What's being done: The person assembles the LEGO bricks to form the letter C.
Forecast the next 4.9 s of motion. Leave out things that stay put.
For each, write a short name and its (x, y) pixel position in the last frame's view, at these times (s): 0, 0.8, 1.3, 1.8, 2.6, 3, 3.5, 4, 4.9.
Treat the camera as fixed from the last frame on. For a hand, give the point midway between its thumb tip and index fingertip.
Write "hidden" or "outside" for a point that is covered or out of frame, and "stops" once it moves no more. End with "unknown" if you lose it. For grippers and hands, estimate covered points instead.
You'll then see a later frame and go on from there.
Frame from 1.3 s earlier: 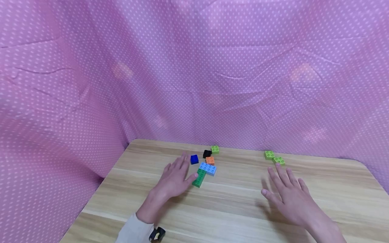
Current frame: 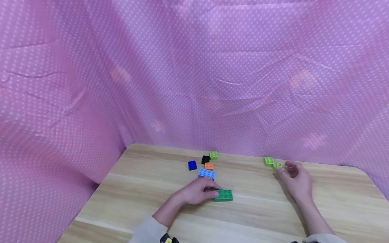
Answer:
long dark green brick: (223, 195) (240, 191) (240, 191) (240, 193) (240, 191) stops
lime green square brick: (278, 167) (266, 174) (250, 188) stops
dark blue square brick: (192, 165) (192, 165) (192, 165) (192, 165) (192, 165) (192, 165) (192, 165) (192, 165) (206, 171)
left hand: (217, 191) (233, 185) (233, 186) (232, 186) (232, 185) (231, 184) (199, 162) (189, 158) (202, 171)
right hand: (279, 165) (266, 173) (249, 188) (247, 191) (246, 191) stops

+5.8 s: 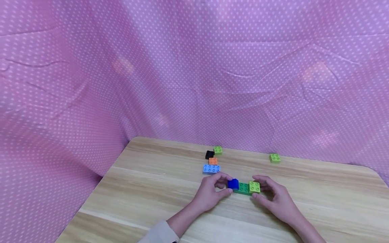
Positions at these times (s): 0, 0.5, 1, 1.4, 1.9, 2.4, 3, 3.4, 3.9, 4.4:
black square brick: (209, 155) (209, 155) (209, 155) (209, 155) (209, 155) (209, 155) (209, 155) (209, 155) (210, 156) (203, 146)
left hand: (229, 185) (231, 183) (233, 182) (234, 182) (235, 182) (236, 182) (205, 153) (204, 150) (207, 156) (200, 147)

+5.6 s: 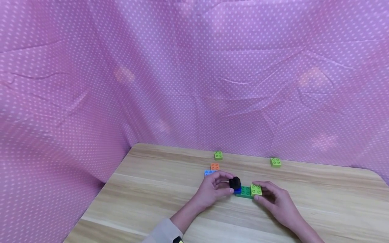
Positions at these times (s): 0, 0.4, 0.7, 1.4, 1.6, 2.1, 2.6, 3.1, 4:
left hand: (230, 184) (230, 184) (231, 185) (233, 184) (233, 183) (235, 184) (235, 185) (236, 185) (210, 158)

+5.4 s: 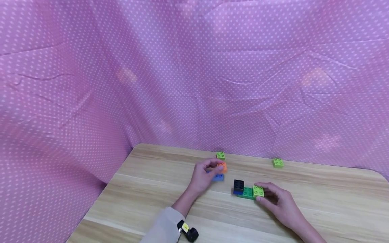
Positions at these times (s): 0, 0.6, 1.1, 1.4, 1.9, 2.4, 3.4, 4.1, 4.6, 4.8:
orange square brick: (222, 167) (238, 179) (240, 182) stops
left hand: (220, 165) (234, 175) (238, 179) (238, 179) (239, 180) (240, 181) (240, 181) (215, 160) (208, 150) (214, 153)

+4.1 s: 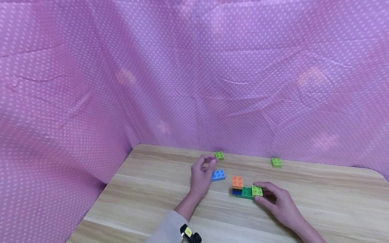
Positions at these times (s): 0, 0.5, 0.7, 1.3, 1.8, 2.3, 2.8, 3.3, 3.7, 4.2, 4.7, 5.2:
lime green square brick: (219, 156) (219, 156) (219, 156) (219, 159) (216, 152) (223, 168) (234, 180) (237, 179) (238, 179) stops
left hand: (214, 160) (208, 150) (213, 153) (216, 159) (212, 153) (219, 169) (229, 180) (233, 179) (234, 179) (235, 179) stops

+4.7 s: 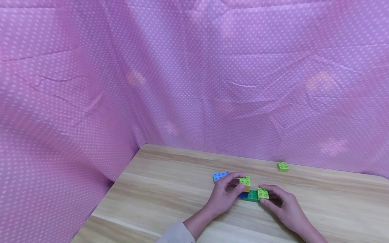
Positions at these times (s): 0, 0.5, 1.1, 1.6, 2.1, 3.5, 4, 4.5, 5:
long dark green brick: (252, 196) (252, 196) (252, 195) (252, 196) (251, 196) (244, 195) stops
lime green square brick: (263, 194) (263, 194) (264, 193) (263, 193) (263, 194) (256, 192) stops
dark blue square brick: (244, 196) (244, 196) (244, 196) (243, 196) (243, 196) (236, 194) stops
black square brick: (244, 193) (245, 193) (245, 193) (243, 193) (244, 193) (237, 191) stops
orange square brick: (246, 190) (247, 190) (247, 190) (244, 190) (244, 191) (239, 189) stops
lime green square brick: (245, 182) (246, 182) (246, 182) (245, 181) (244, 182) (234, 178) stops
long light blue brick: (220, 176) (220, 176) (220, 176) (220, 176) (220, 176) (247, 175) stops
left hand: (242, 180) (243, 181) (243, 180) (226, 167) (214, 167) (240, 175) stops
right hand: (257, 193) (257, 193) (257, 193) (257, 193) (257, 194) (250, 192) stops

